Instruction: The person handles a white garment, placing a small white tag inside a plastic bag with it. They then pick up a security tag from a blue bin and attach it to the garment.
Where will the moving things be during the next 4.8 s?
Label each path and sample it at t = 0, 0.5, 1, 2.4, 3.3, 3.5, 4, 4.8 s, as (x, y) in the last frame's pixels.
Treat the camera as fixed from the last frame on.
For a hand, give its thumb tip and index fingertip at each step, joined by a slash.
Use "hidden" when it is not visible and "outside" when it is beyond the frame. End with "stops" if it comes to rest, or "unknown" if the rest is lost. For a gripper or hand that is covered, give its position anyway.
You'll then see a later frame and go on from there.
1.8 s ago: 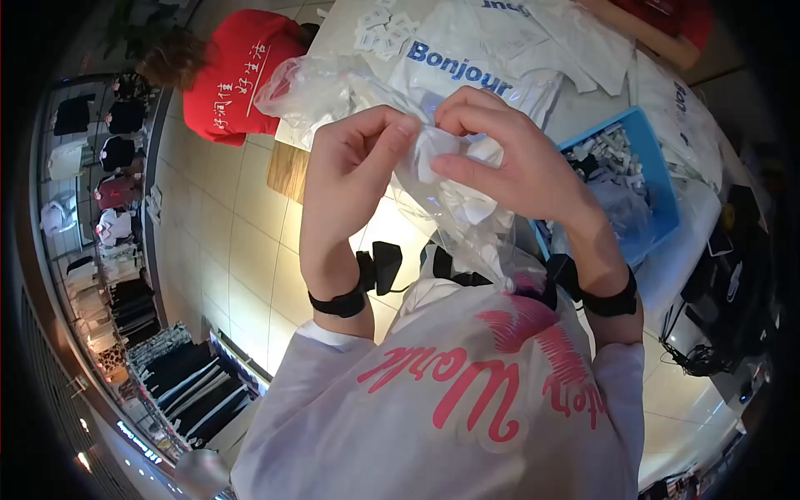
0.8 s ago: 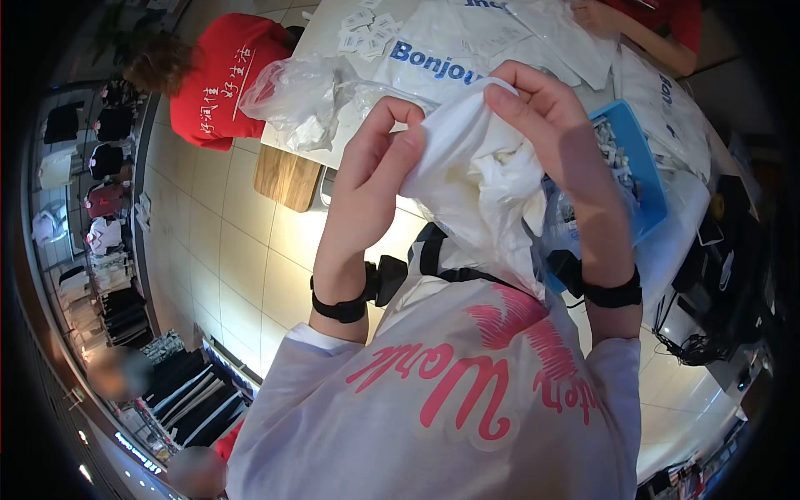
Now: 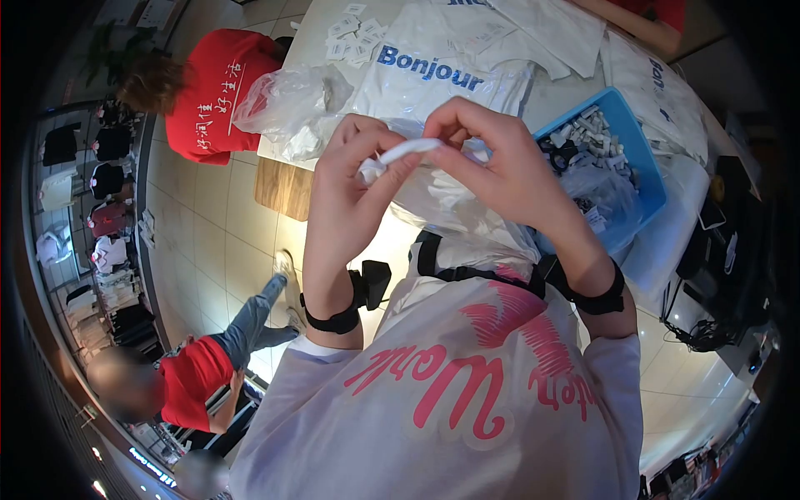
white Bonjour T-shirt: (444, 194) (426, 184) (420, 178) (449, 168) (490, 204) (493, 202) (449, 174) (407, 120)
clear plastic garment bag: (472, 222) (462, 225) (462, 231) (472, 220) (475, 241) (475, 237) (451, 206) (427, 142)
left hand: (412, 155)/(405, 139) (385, 141)/(383, 138) (387, 132)/(397, 140) (367, 124)/(374, 126) (460, 203)/(460, 189) (472, 199)/(468, 191) (429, 149)/(433, 148) (363, 89)/(369, 75)
right hand: (437, 158)/(430, 138) (441, 165)/(439, 149) (441, 173)/(446, 160) (531, 159)/(532, 160) (511, 149)/(508, 159) (505, 157)/(502, 164) (486, 181)/(487, 170) (590, 190)/(590, 180)

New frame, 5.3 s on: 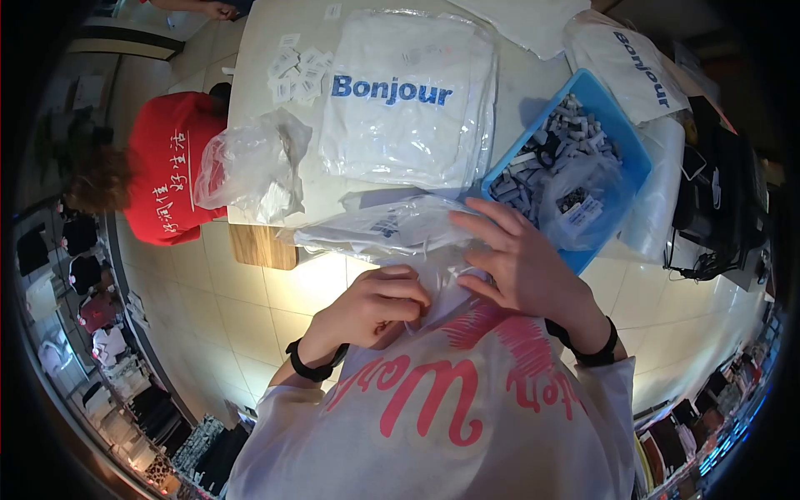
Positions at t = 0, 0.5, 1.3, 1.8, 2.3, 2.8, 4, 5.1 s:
white Bonjour T-shirt: (406, 237) (407, 254) (379, 218) (428, 228) (429, 237) (425, 236) (407, 248) (419, 240)
clear plastic garment bag: (390, 227) (422, 227) (414, 223) (456, 218) (453, 218) (447, 213) (340, 211) (334, 209)
left hand: (404, 322)/(405, 322) (341, 281)/(331, 297) (277, 205)/(281, 199) (376, 233)/(369, 223) (377, 258)/(373, 245) (393, 210)/(402, 208) (392, 203)/(386, 209) (401, 207)/(388, 203)
right hand: (473, 283)/(467, 269) (587, 235)/(584, 220) (523, 244)/(527, 221) (620, 175)/(618, 164) (582, 194)/(587, 190) (578, 190)/(579, 186) (442, 241)/(431, 234) (426, 211)/(431, 191)

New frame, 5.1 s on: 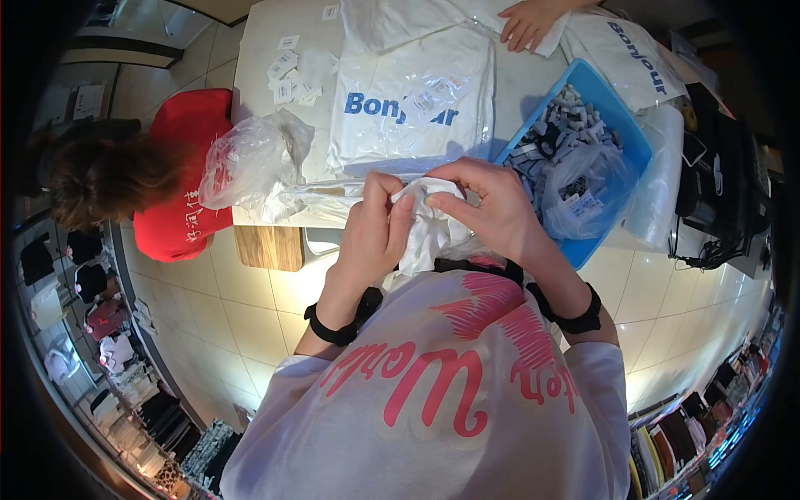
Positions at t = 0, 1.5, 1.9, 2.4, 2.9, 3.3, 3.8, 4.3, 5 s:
white Bonjour T-shirt: (428, 227) (421, 225) (422, 217) (437, 217) (429, 215) (432, 213) (433, 223) (426, 220) (413, 213)
clear plastic garment bag: (344, 200) (336, 205) (335, 204) (343, 199) (343, 194) (334, 201) (423, 247) (414, 246) (428, 232)
small metal tag pin: hidden (432, 232) (429, 227) (456, 225) (445, 211) (435, 197) hidden hidden hidden
left hand: (409, 196)/(397, 193) (409, 173)/(399, 179) (408, 170)/(398, 176) (425, 174)/(411, 175) (421, 171)/(408, 172) (425, 193)/(412, 167) (423, 192)/(418, 181) (415, 192)/(392, 165) (386, 174)/(382, 177)
right hand: (434, 199)/(437, 181) (442, 231)/(444, 200) (463, 244)/(449, 236) (467, 228)/(460, 214) (450, 216)/(449, 210) (449, 198)/(449, 189) (431, 195)/(437, 178) (426, 179)/(423, 172) (414, 185)/(414, 181)

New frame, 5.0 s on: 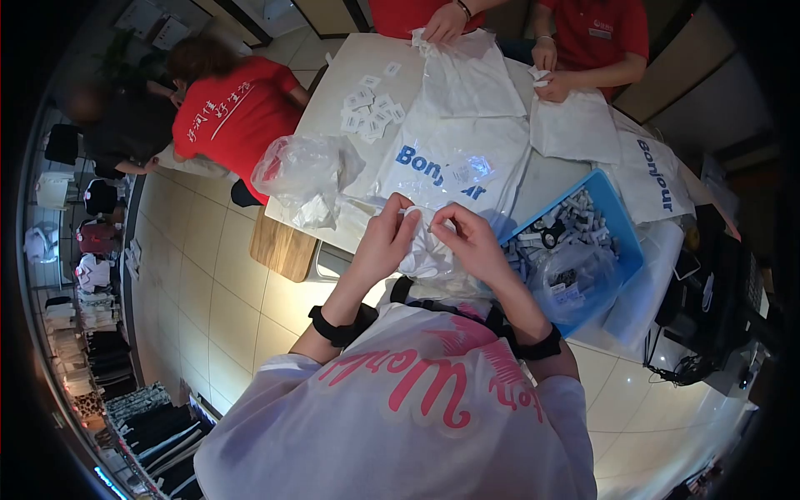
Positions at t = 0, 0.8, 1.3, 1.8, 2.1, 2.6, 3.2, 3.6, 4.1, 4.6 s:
white Bonjour T-shirt: (425, 250) (429, 262) (431, 256) (403, 252) (400, 242) (362, 246) (393, 248) (416, 292) (415, 302) (408, 308)
clear plastic garment bag: (431, 269) (391, 259) (423, 273) (414, 264) (392, 222) (326, 211) (377, 201) (388, 225) (391, 243) (390, 244)
small white barcode tag: hidden hidden hidden hidden hidden (370, 98) (407, 160) (435, 256) (431, 282) (428, 296)
left hand: (415, 213)/(411, 215) (425, 220)/(415, 213) (429, 220)/(420, 212) (393, 213)/(387, 199) (374, 230)/(375, 218) (359, 231)/(361, 218) (387, 237)/(390, 226) (413, 277)/(416, 265) (414, 291)/(414, 282) (410, 298)/(410, 290)
right hand: (433, 229)/(434, 226) (432, 223)/(437, 219) (442, 219)/(448, 206) (395, 218)/(393, 206) (384, 155)/(386, 150) (371, 112)/(376, 101) (426, 173)/(385, 144) (449, 271)/(441, 241) (444, 291)/(442, 277) (437, 296)/(433, 287)

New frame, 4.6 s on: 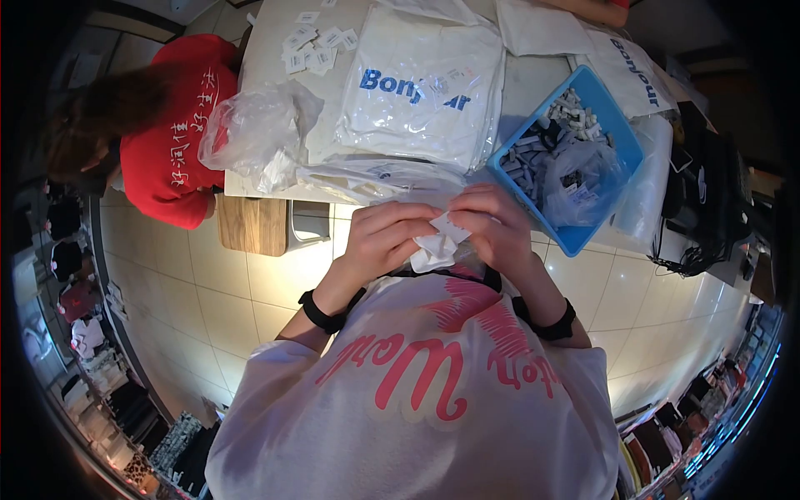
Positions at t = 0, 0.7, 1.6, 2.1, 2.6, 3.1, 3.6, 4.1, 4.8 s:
white Bonjour T-shirt: (431, 247) (427, 242) (435, 242) (433, 246) (432, 236) (445, 208) (439, 195) (434, 196) (441, 208)
clear plastic garment bag: (394, 185) (392, 176) (397, 178) (396, 183) (437, 191) (457, 183) (445, 170) (444, 170) (414, 158)
small white barcode tag: (450, 229) (452, 225) (451, 226) (448, 233) (440, 238) (421, 208) (423, 199) (423, 194) (447, 202)
gray security tag: hidden hidden hidden hidden hidden hidden hidden (535, 155) (453, 175)
left hand: (429, 236)/(429, 228) (418, 232)/(426, 226) (424, 232)/(428, 229) (423, 238)/(424, 231) (428, 233)/(422, 224) (419, 201)/(417, 197) (417, 190)/(423, 185) (419, 191)/(420, 184) (434, 194)/(440, 186)
right hand: (459, 227)/(455, 218) (450, 242)/(443, 232) (463, 233)/(459, 219) (461, 239)/(458, 227) (461, 249)/(456, 238) (520, 180)/(523, 167) (528, 164)/(529, 157) (531, 159)/(533, 156) (453, 159)/(449, 165)

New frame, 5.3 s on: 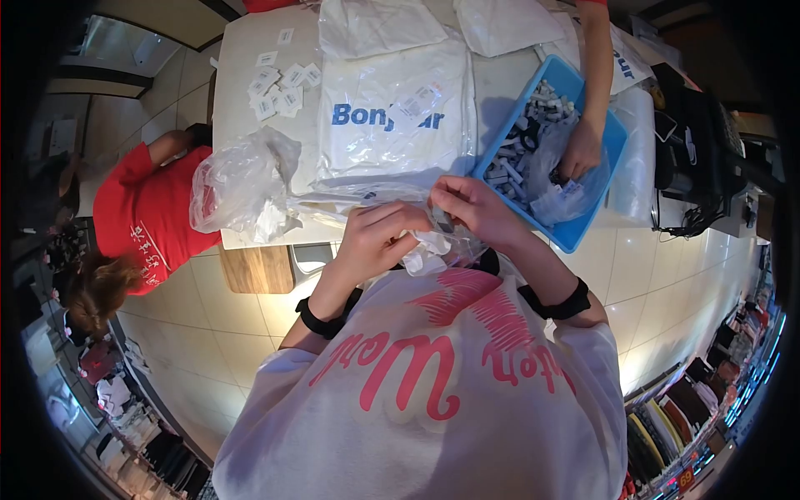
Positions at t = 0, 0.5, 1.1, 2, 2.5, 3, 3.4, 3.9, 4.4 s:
white Bonjour T-shirt: (425, 247) (422, 246) (424, 249) (421, 228) (432, 232) (431, 252) (521, 259) (655, 162) (706, 183)
clear plastic garment bag: (381, 203) (375, 196) (391, 199) (408, 215) (425, 222) (436, 240) (529, 255) (663, 174) (712, 192)
left hand: (417, 234)/(422, 227) (412, 223)/(412, 215) (421, 239)/(411, 233) (388, 233)/(395, 184) (407, 224)/(403, 208) (428, 247)/(431, 233) (481, 204)/(477, 194) (689, 318)/(705, 304) (731, 206)/(734, 176)
right hand: (430, 196)/(433, 210) (444, 211)/(432, 197) (455, 239)/(445, 213) (459, 223)/(457, 200) (475, 251)/(473, 239) (449, 271)/(445, 264) (677, 199)/(690, 178) (650, 181)/(617, 157) (674, 192)/(652, 160)

